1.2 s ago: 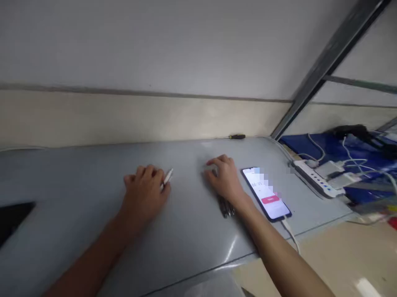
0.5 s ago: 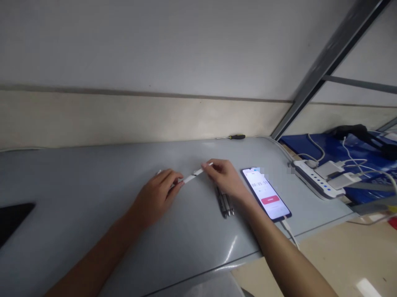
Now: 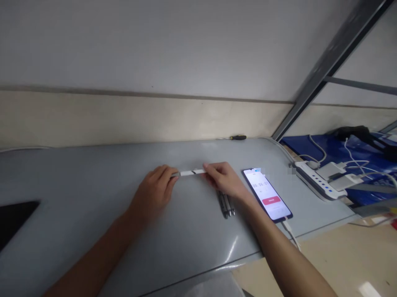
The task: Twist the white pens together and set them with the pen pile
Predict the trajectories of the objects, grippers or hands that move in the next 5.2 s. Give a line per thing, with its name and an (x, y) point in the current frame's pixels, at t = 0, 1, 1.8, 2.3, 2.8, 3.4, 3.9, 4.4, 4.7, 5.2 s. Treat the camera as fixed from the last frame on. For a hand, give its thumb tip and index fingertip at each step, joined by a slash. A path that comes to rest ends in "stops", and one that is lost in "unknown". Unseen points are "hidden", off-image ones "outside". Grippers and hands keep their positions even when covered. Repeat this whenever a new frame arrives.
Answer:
white pen with gray grip: (187, 173) (188, 174) (187, 176) (188, 175) (189, 176) (194, 171) (195, 171) (188, 177) stops
right hand: (204, 163)/(208, 181) (200, 172)/(199, 178) (201, 172)/(203, 180) (202, 172)/(201, 176) (202, 177)/(201, 176) (211, 171)/(205, 169) (213, 170)/(206, 168) (202, 177)/(196, 173) (199, 174)/(200, 180) (202, 170)/(205, 177)

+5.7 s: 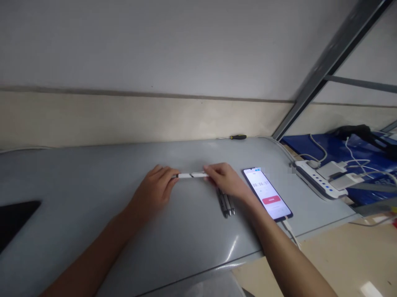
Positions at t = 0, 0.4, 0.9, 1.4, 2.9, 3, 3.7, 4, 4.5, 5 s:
white pen with gray grip: (186, 176) (186, 174) (185, 175) (186, 173) (233, 169) (234, 170) (231, 170) hidden (214, 197) (219, 197)
left hand: (178, 178)/(182, 178) (177, 177)/(180, 177) (176, 176)/(181, 177) (176, 177)/(181, 176) (166, 174)/(163, 170) (164, 175)/(161, 170) (159, 178)/(160, 174) stops
right hand: (203, 169)/(208, 181) (204, 165)/(206, 180) (200, 174)/(202, 176) (200, 171)/(201, 172) (223, 150)/(221, 145) (223, 151)/(220, 146) (218, 152)/(215, 149) (203, 166)/(203, 165) (206, 175)/(208, 173) (207, 176)/(208, 171)

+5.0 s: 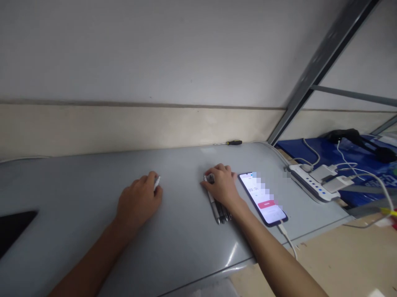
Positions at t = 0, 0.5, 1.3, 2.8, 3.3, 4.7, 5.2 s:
white pen with gray grip: (156, 183) (156, 183) (178, 190) (182, 180) (182, 180) (189, 174) (190, 175)
left hand: (157, 186)/(157, 182) (156, 187)/(157, 182) (181, 191)/(182, 186) (173, 184)/(176, 186) (174, 185)/(177, 186) (169, 182)/(176, 176) (168, 182)/(175, 177)
right hand: (204, 182)/(205, 177) (206, 182)/(205, 179) (189, 189)/(185, 185) (198, 175)/(198, 181) (198, 180)/(197, 176) (210, 174)/(204, 172) (210, 173)/(203, 172)

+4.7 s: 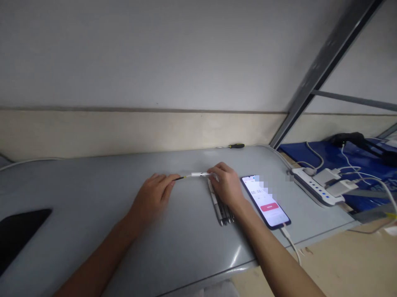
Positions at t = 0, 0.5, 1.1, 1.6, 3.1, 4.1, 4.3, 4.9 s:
white pen with gray grip: (193, 176) (194, 177) (187, 183) (189, 183) (188, 183) (185, 187) (187, 183) (221, 181)
left hand: (174, 183)/(181, 178) (173, 183)/(180, 179) (180, 186)/(182, 188) (181, 187)/(183, 188) (180, 187)/(183, 188) (176, 187)/(176, 196) (179, 186)/(181, 190) (179, 185)/(182, 187)
right hand: (214, 176)/(208, 174) (213, 176)/(207, 174) (201, 182)/(198, 180) (203, 174)/(206, 187) (199, 183)/(201, 183) (199, 184)/(201, 194) (198, 180)/(202, 190) (222, 160)/(222, 157)

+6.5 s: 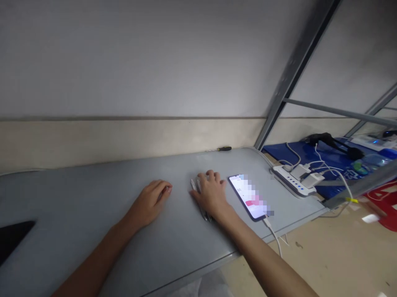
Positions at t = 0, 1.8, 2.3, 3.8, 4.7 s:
bunch of pens: (208, 208) (185, 170) (182, 179) (170, 205) (172, 205)
right hand: (193, 191)/(199, 180) (175, 177)/(182, 154) (170, 177)/(173, 171) (178, 180)/(177, 179) (179, 184)/(177, 179)

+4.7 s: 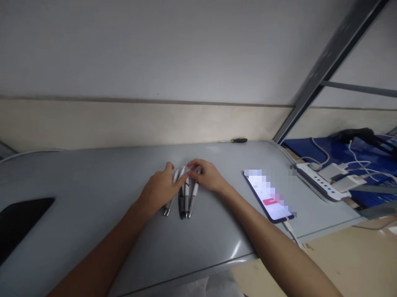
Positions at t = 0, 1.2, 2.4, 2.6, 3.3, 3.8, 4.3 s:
bunch of pens: (182, 195) (180, 197) (167, 200) (163, 212) stops
white pen with gray grip: (194, 192) (197, 186) (203, 170) (202, 170) (196, 171) stops
left hand: (186, 175)/(176, 173) (193, 186)/(191, 174) (182, 188)/(186, 174) (192, 185)/(193, 174) (187, 172)/(189, 177) (185, 171)/(185, 179) (187, 174)/(189, 176)
right hand: (189, 173)/(187, 168) (198, 173)/(192, 169) (209, 157)/(213, 152) (207, 158)/(213, 153) (207, 165)/(211, 179) (205, 169)/(204, 173) (207, 162)/(208, 176)

